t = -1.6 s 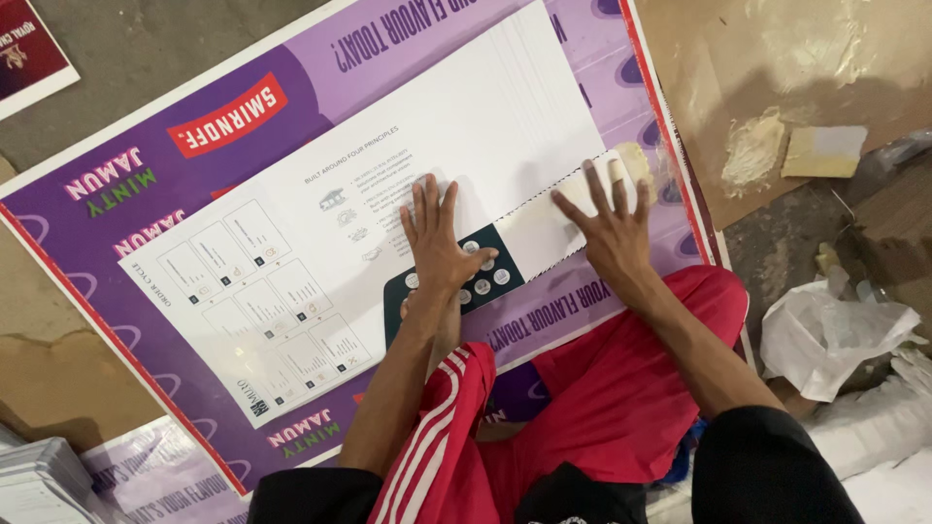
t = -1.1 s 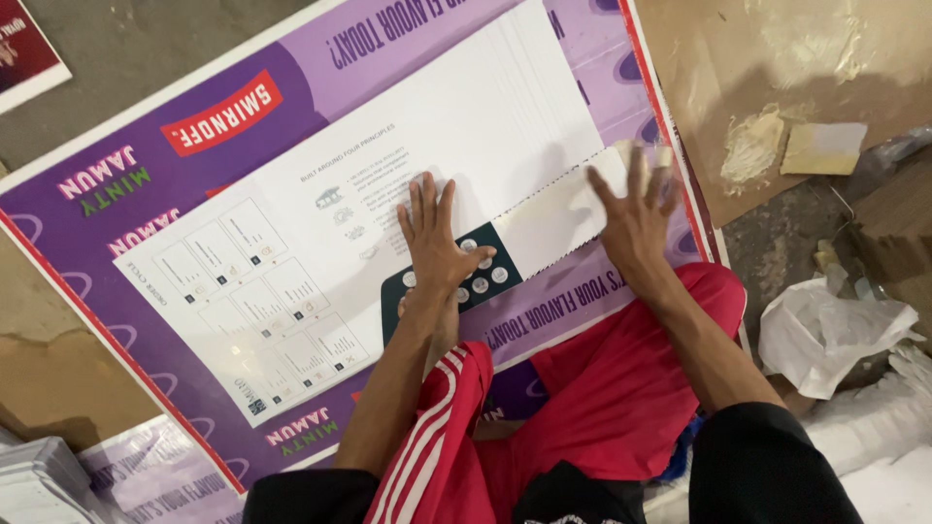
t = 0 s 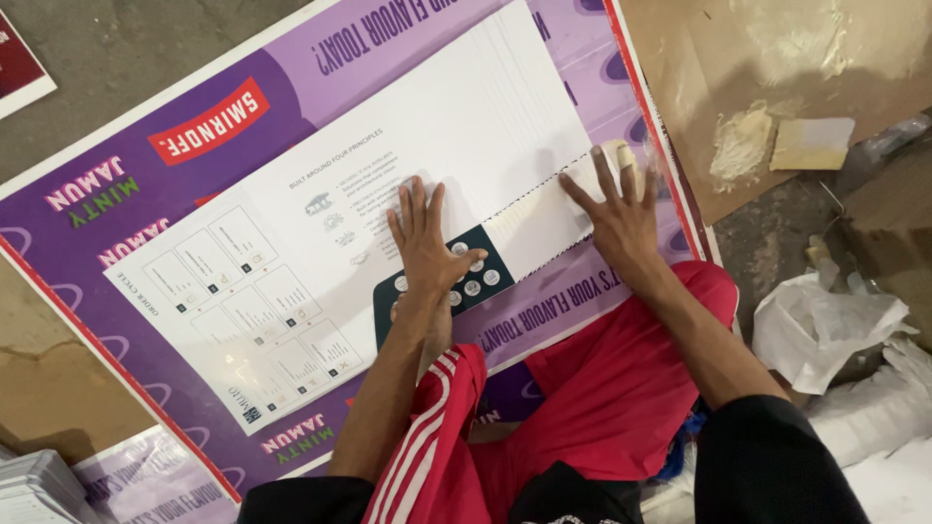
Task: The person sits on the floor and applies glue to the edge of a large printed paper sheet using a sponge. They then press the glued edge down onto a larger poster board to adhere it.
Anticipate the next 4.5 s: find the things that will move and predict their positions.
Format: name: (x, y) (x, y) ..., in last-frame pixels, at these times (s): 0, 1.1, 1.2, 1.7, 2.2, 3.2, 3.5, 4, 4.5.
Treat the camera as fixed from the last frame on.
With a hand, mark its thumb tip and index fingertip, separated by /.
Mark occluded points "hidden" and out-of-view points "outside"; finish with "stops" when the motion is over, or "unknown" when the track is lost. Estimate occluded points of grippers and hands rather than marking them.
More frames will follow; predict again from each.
left hand: (493, 253)/(438, 186) (483, 257)/(431, 188) (480, 255)/(433, 188) (488, 253)/(431, 189) (482, 251)/(433, 186) (444, 265)/(475, 216) (457, 237)/(506, 202) (557, 180)/(591, 163) (566, 125)/(606, 108)
right hand: (610, 208)/(570, 170) (537, 256)/(488, 219) (552, 254)/(500, 216) (626, 197)/(597, 149) (546, 254)/(496, 218) (653, 231)/(632, 177) (663, 224)/(650, 161) (666, 227)/(676, 162) (674, 232)/(695, 166)

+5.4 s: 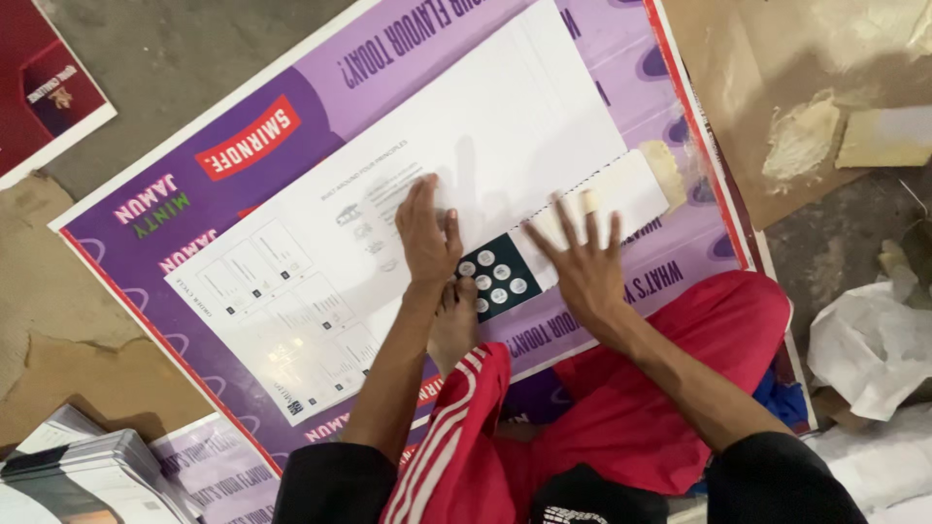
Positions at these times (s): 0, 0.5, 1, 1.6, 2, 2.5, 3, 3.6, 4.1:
left hand: (451, 211)/(430, 181) (447, 211)/(423, 183) (450, 212)/(428, 184) (449, 212)/(427, 184) (453, 212)/(430, 186) (450, 212)/(427, 186) (448, 211)/(424, 184) (591, 111)/(613, 83) (592, 96)/(617, 90)
right hand: (583, 261)/(533, 216) (571, 262)/(525, 227) (626, 223)/(584, 186) (608, 241)/(556, 205) (582, 266)/(528, 230) (604, 246)/(550, 209) (659, 201)/(621, 155) (639, 206)/(606, 168) (597, 242)/(551, 207)

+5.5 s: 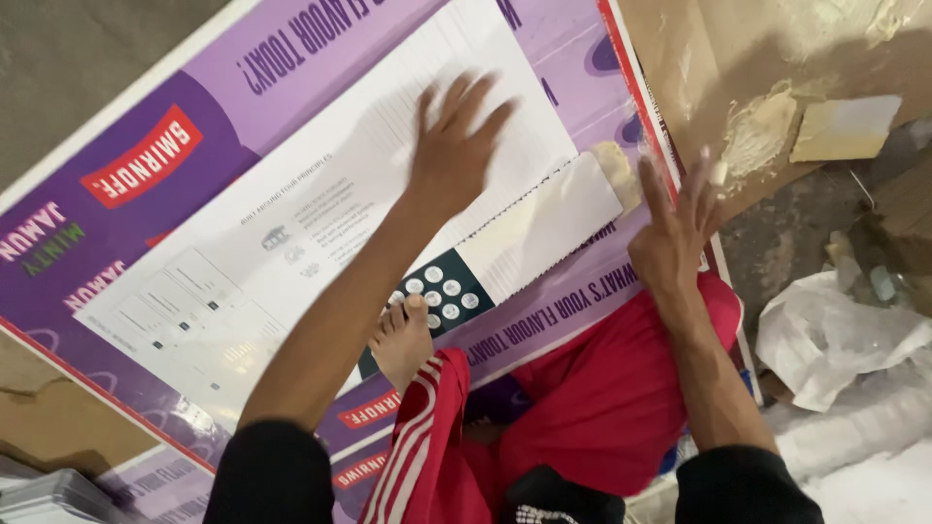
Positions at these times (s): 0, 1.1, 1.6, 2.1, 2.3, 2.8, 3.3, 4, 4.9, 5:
fanned stack of white printed sheets: (338, 245) (365, 235) (370, 235) (371, 240) (369, 241) (367, 242) (370, 240) (363, 232) stops
left hand: (489, 147)/(508, 108) (478, 236)/(446, 177) (495, 232)/(462, 171) (528, 209)/(498, 143) (540, 198)/(508, 132) (579, 168)/(541, 104) (605, 146)/(571, 81) (541, 65)/(542, 32) (473, 291)/(459, 278) (476, 297)/(469, 290)
right hand: (659, 221)/(645, 159) (615, 245)/(672, 209) (617, 244)/(670, 206) (620, 241)/(677, 202) (620, 240)/(678, 200) (628, 237)/(688, 195) (635, 235)/(701, 192) (762, 203)/(778, 143) (781, 181)/(796, 138) (775, 180)/(795, 144)

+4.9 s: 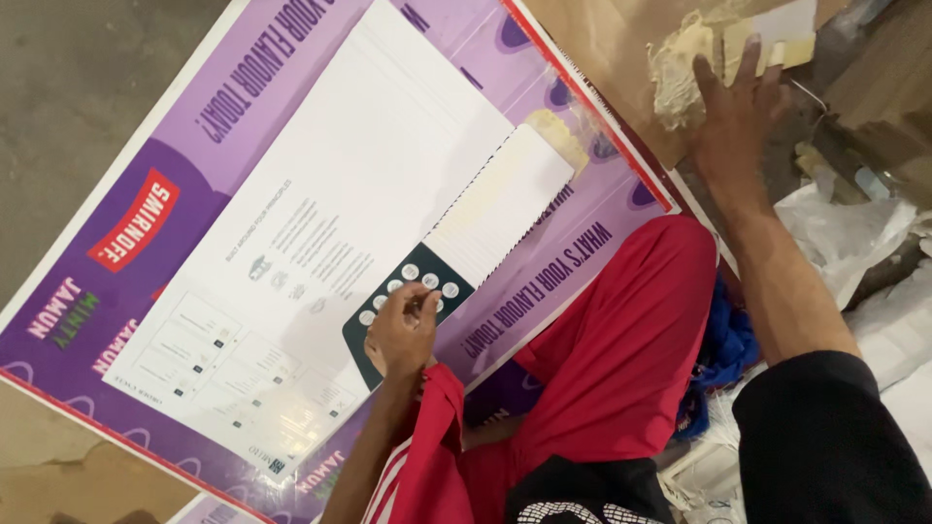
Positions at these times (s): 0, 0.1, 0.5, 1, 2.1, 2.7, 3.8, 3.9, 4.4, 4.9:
left hand: (438, 296)/(424, 288) (443, 301)/(435, 297) (450, 315)/(433, 277) (447, 328)/(438, 291) (451, 321)/(404, 281) (456, 325)/(440, 289) (446, 325)/(408, 283) (448, 330)/(408, 285) (453, 325)/(409, 282) (455, 327)/(411, 282)
right hand: (699, 125)/(697, 83) (694, 125)/(698, 88) (539, 270)/(499, 243) (525, 251)/(482, 229) (566, 209)/(534, 165) (580, 182)/(545, 133) (527, 272)/(487, 248) (509, 271)/(455, 244) (532, 255)/(497, 213) (512, 249)/(461, 216)

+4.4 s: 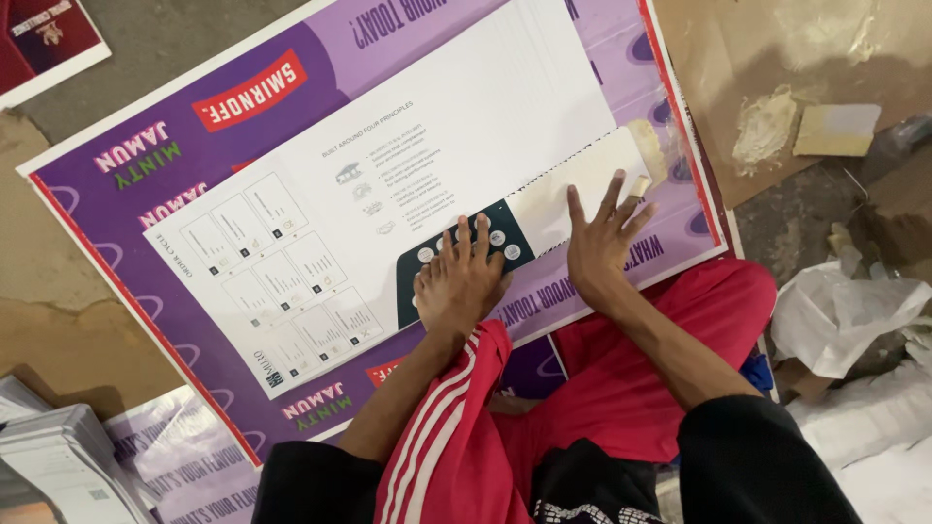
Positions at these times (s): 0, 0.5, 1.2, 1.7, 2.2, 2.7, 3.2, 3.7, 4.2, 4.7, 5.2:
right hand: (589, 238)/(572, 187) (574, 225)/(539, 178) (611, 236)/(568, 196) (574, 240)/(532, 196) (636, 225)/(625, 173) (591, 235)/(557, 184) (635, 216)/(613, 162) (650, 213)/(626, 171) (615, 220)/(575, 178) (584, 226)/(555, 181) (654, 208)/(633, 148)

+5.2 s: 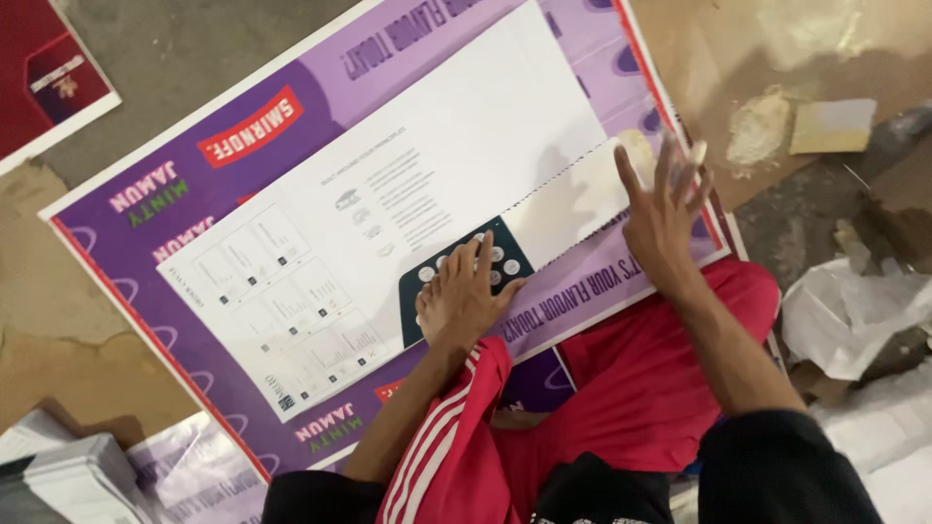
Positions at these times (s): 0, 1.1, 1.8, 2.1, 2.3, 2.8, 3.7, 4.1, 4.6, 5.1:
left hand: (523, 284)/(486, 235) (552, 112)/(614, 74) (508, 240)/(491, 182) (497, 234)/(481, 172) (496, 218)/(487, 173) (423, 225)/(410, 197) (465, 243)/(442, 211) (471, 243)/(448, 211) (506, 268)/(452, 204) (504, 267)/(449, 203)
right hand: (648, 209)/(620, 153) (659, 263)/(671, 200) (662, 250)/(693, 193) (667, 254)/(703, 199) (668, 258)/(704, 203) (759, 182)/(775, 145) (661, 229)/(657, 173) (736, 175)/(754, 136) (615, 260)/(600, 219) (595, 264)/(557, 220)

